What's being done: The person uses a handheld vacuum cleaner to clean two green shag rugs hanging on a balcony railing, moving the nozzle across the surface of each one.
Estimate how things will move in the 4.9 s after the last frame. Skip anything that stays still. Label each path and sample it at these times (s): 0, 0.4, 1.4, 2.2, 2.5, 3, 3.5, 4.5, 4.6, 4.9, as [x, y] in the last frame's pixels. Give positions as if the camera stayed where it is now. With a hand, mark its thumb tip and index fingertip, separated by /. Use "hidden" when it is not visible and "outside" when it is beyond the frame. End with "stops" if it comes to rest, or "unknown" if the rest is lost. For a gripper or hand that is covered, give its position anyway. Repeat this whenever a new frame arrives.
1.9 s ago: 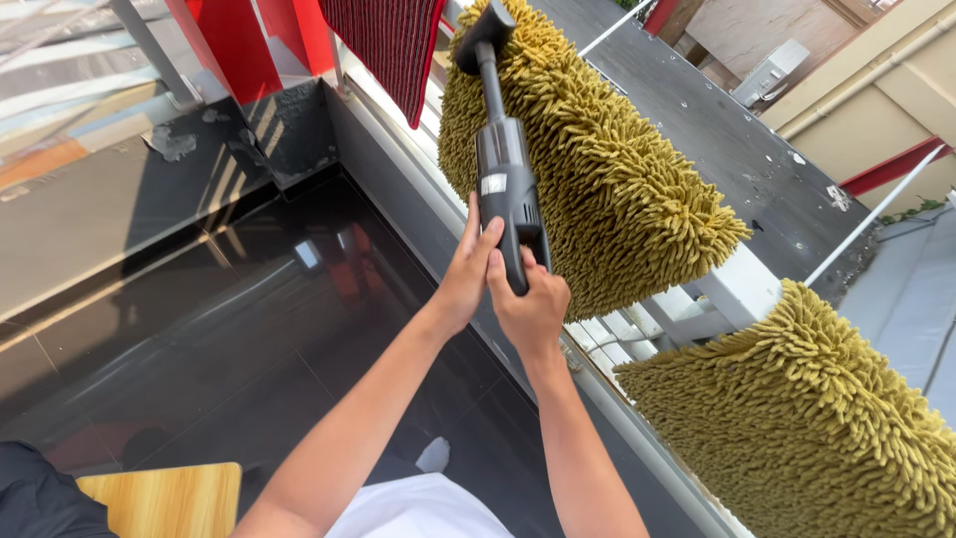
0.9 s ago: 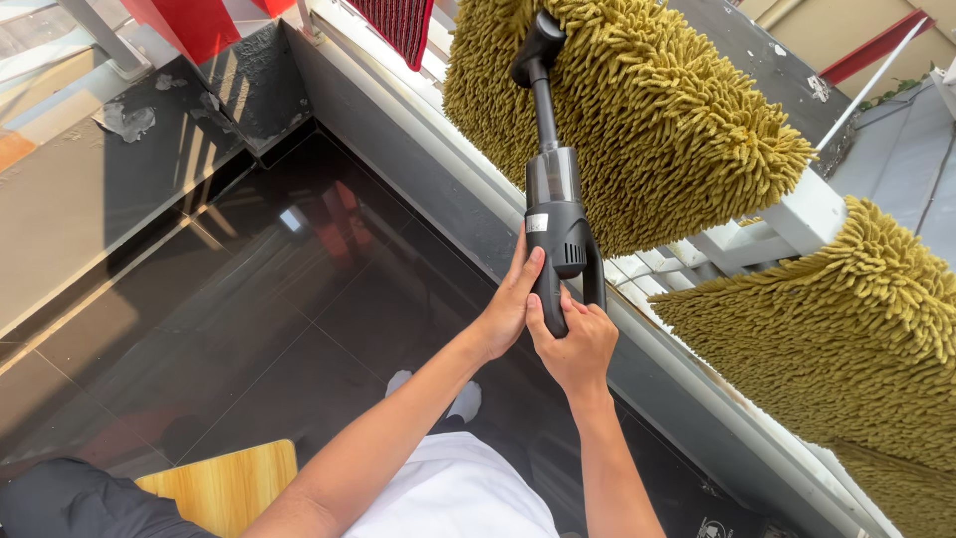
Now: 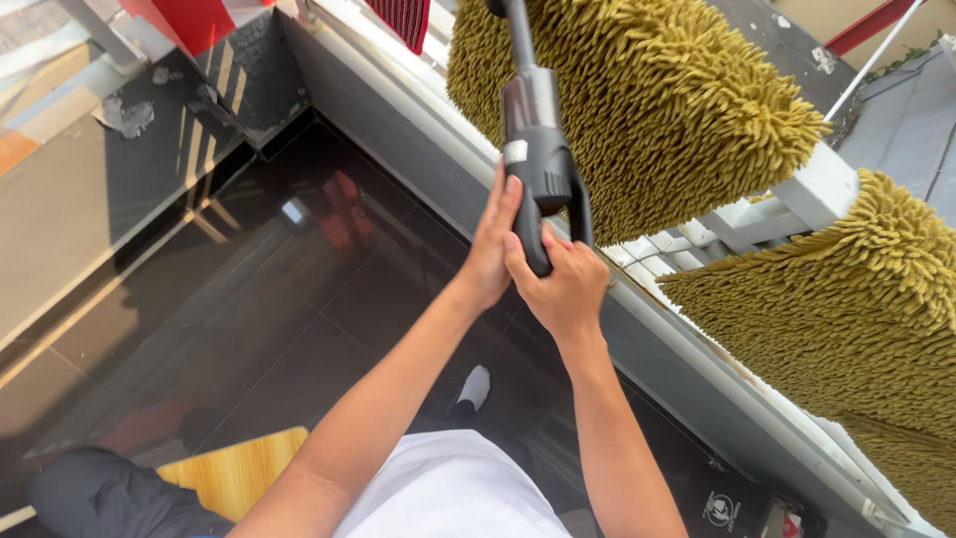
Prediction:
black handheld vacuum cleaner: [536, 143] [578, 201] [713, 303] [797, 382] [832, 329] [805, 295] [756, 278] [734, 235] [738, 208] [747, 188]
left hand: [512, 177]/[519, 146] [549, 236]/[544, 202] [696, 349]/[670, 300] [798, 434]/[753, 364] [840, 408]/[765, 311] [831, 439]/[795, 317] [777, 413]/[776, 319] [774, 340]/[761, 266] [771, 316]/[757, 245] [779, 303]/[766, 228]
right hand: [508, 241]/[534, 228] [544, 301]/[573, 292] [683, 402]/[710, 405] [763, 476]/[783, 464] [830, 434]/[781, 432] [831, 394]/[785, 390] [783, 382]/[729, 377] [766, 314]/[727, 323] [765, 286]/[728, 298] [777, 272]/[732, 289]

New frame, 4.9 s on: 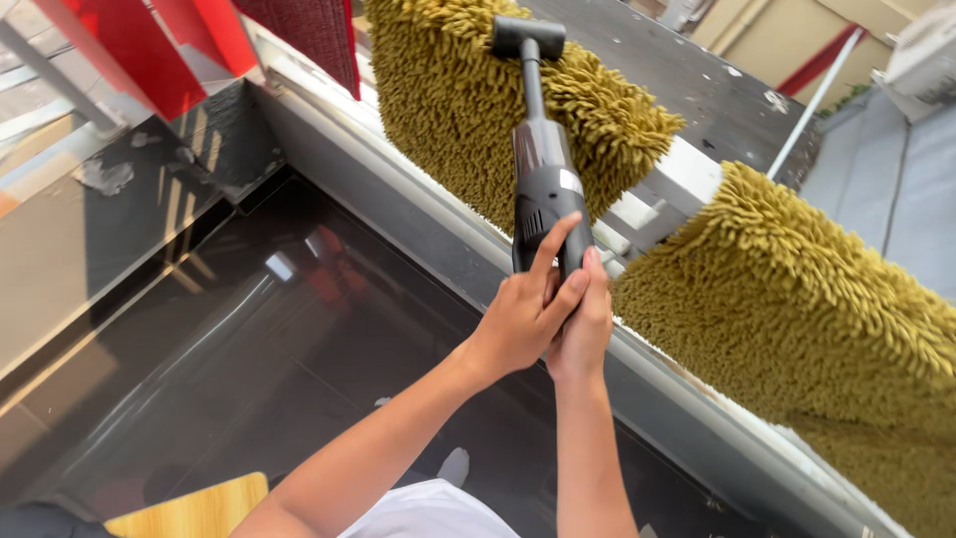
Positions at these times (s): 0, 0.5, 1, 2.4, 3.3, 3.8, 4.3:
black handheld vacuum cleaner: [547, 181] [464, 133] [414, 106] [404, 146] [480, 215] [408, 149] [439, 216]
left hand: [578, 279]/[565, 214] [494, 231]/[482, 169] [433, 198]/[424, 137] [408, 172]/[404, 161] [484, 242]/[487, 234] [401, 164]/[424, 176] [435, 225]/[456, 229]
right hand: [597, 257]/[565, 278] [526, 218]/[499, 227] [469, 193]/[444, 199] [410, 223]/[428, 235] [484, 303]/[508, 289] [401, 242]/[434, 244] [426, 298]/[459, 316]

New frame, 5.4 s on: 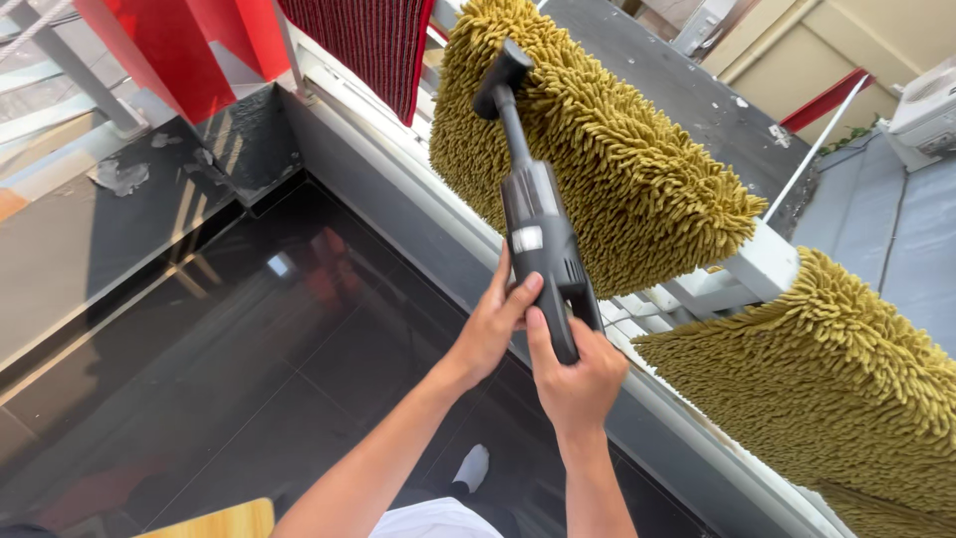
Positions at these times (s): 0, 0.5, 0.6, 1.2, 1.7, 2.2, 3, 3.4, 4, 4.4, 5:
black handheld vacuum cleaner: [538, 229] [633, 293] [671, 323] [749, 355] [774, 309] [740, 315] [699, 285] [658, 269] [607, 191] [562, 173] [582, 181]
left hand: [533, 279]/[512, 233] [650, 351]/[585, 308] [688, 387]/[610, 331] [787, 428]/[689, 333] [777, 357]/[696, 284] [761, 381]/[688, 300] [751, 390]/[696, 299] [710, 367]/[659, 288] [628, 259]/[612, 207] [580, 239]/[567, 190] [601, 255]/[590, 207]
right hand: [533, 317]/[549, 321] [655, 382]/[658, 380] [701, 418]/[687, 418] [777, 457]/[729, 447] [769, 399]/[735, 401] [742, 400]/[708, 408] [716, 347]/[683, 351] [679, 329]/[650, 338] [635, 244]/[604, 259] [588, 238]/[561, 255] [615, 258]/[587, 263]

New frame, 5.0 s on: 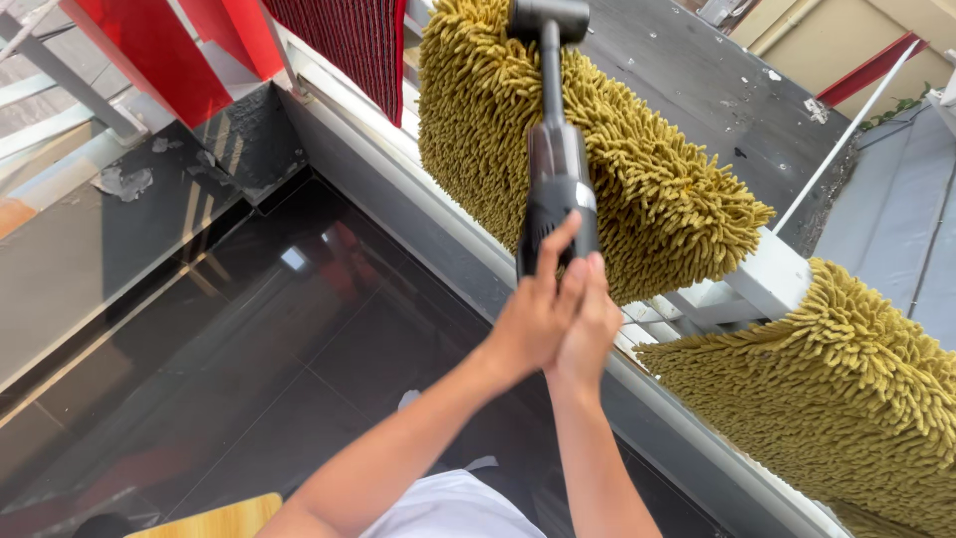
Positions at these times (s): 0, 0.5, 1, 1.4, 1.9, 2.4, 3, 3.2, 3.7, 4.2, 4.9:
black handheld vacuum cleaner: [560, 190] [601, 287] [641, 282] [627, 309] [615, 347] [654, 313] [665, 329] [668, 317] [677, 319] [668, 323] [659, 332]
left hand: [578, 270]/[568, 217] [627, 381]/[610, 310] [665, 363]/[647, 304] [648, 399]/[631, 335] [638, 456]/[632, 378] [659, 421]/[665, 357] [676, 461]/[631, 395] [668, 451]/[632, 420] [694, 424]/[687, 422] [676, 411]/[661, 437] [674, 414]/[655, 442]
right hand: [599, 269]/[569, 274] [646, 369]/[606, 356] [675, 346]/[635, 337] [654, 381]/[620, 370] [637, 416]/[600, 399] [658, 389]/[621, 376] [671, 443]/[640, 406] [665, 429]/[635, 400] [697, 414]/[657, 411] [689, 420]/[646, 408] [677, 422]/[635, 410]

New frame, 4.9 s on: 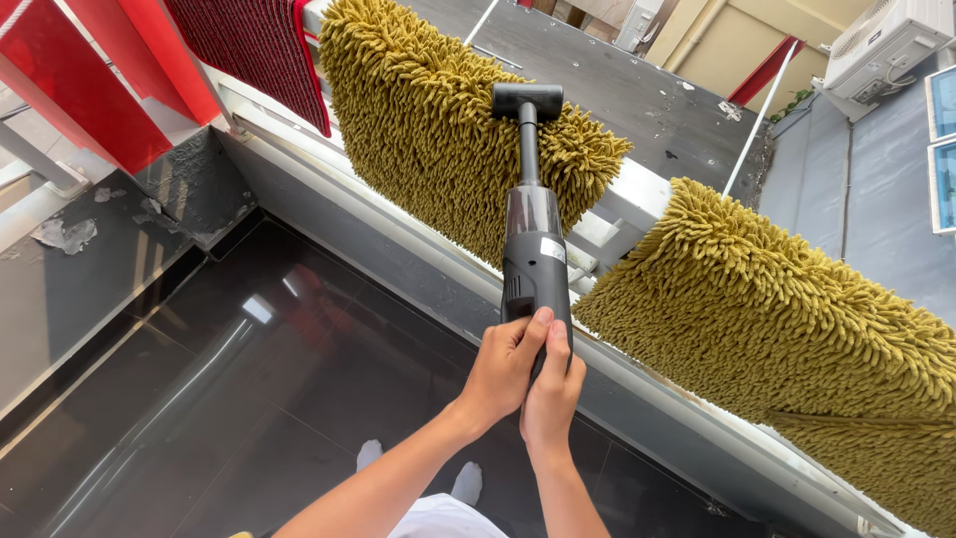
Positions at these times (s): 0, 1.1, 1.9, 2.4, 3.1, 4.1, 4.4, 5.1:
black handheld vacuum cleaner: [535, 244] [513, 226] [475, 154] [471, 154] [458, 140] [393, 153] [387, 156] [401, 142]
left hand: [546, 309]/[544, 349] [541, 290]/[542, 320] [498, 212]/[499, 254] [496, 212]/[501, 250] [492, 191]/[499, 230] [406, 208]/[416, 250] [398, 204]/[434, 252] [428, 222]/[390, 166]
right hand: [563, 329]/[530, 328] [564, 302]/[534, 306] [522, 218]/[487, 234] [519, 222]/[486, 238] [516, 195]/[487, 206] [440, 225]/[418, 229] [432, 230]/[404, 249] [471, 224]/[430, 246]

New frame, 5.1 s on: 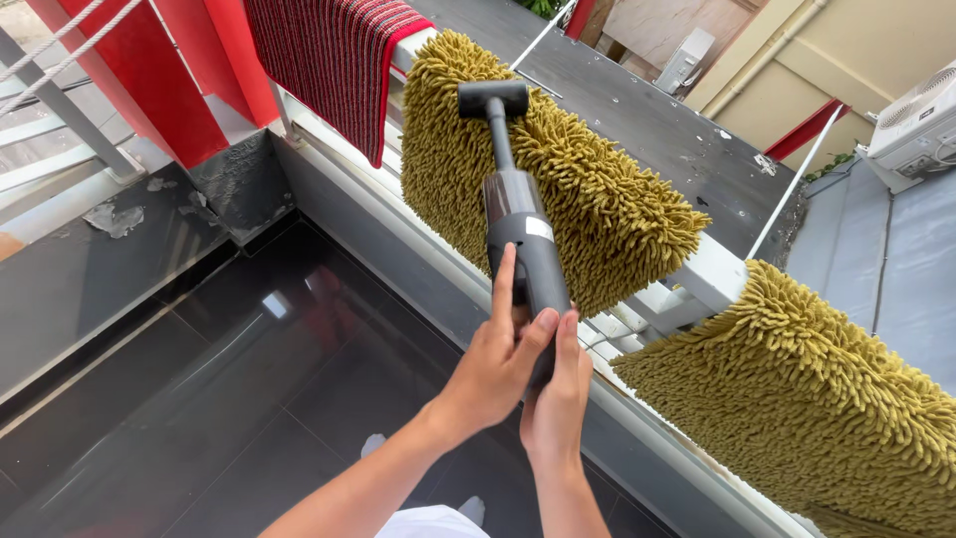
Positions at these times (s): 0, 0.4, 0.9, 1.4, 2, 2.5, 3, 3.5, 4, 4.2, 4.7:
black handheld vacuum cleaner: [518, 227] [596, 251] [574, 263] [569, 242] [513, 218] [474, 197] [487, 189] [538, 274] [606, 266] [611, 299] [586, 235]
left hand: [549, 319]/[503, 248] [628, 338]/[580, 264] [609, 349]/[572, 283] [613, 339]/[567, 269] [549, 300]/[512, 238] [508, 287]/[477, 220] [532, 256]/[509, 197] [584, 376]/[582, 315] [657, 330]/[663, 283] [663, 367]/[665, 323] [625, 298]/[629, 281]
right hand: [581, 317]/[528, 327] [654, 342]/[600, 338] [617, 338]/[579, 361] [623, 318]/[590, 332] [570, 288]/[535, 295] [536, 272]/[506, 272] [552, 259]/[526, 253] [618, 375]/[584, 370] [673, 363]/[629, 363] [676, 398]/[641, 385] [649, 310]/[605, 329]

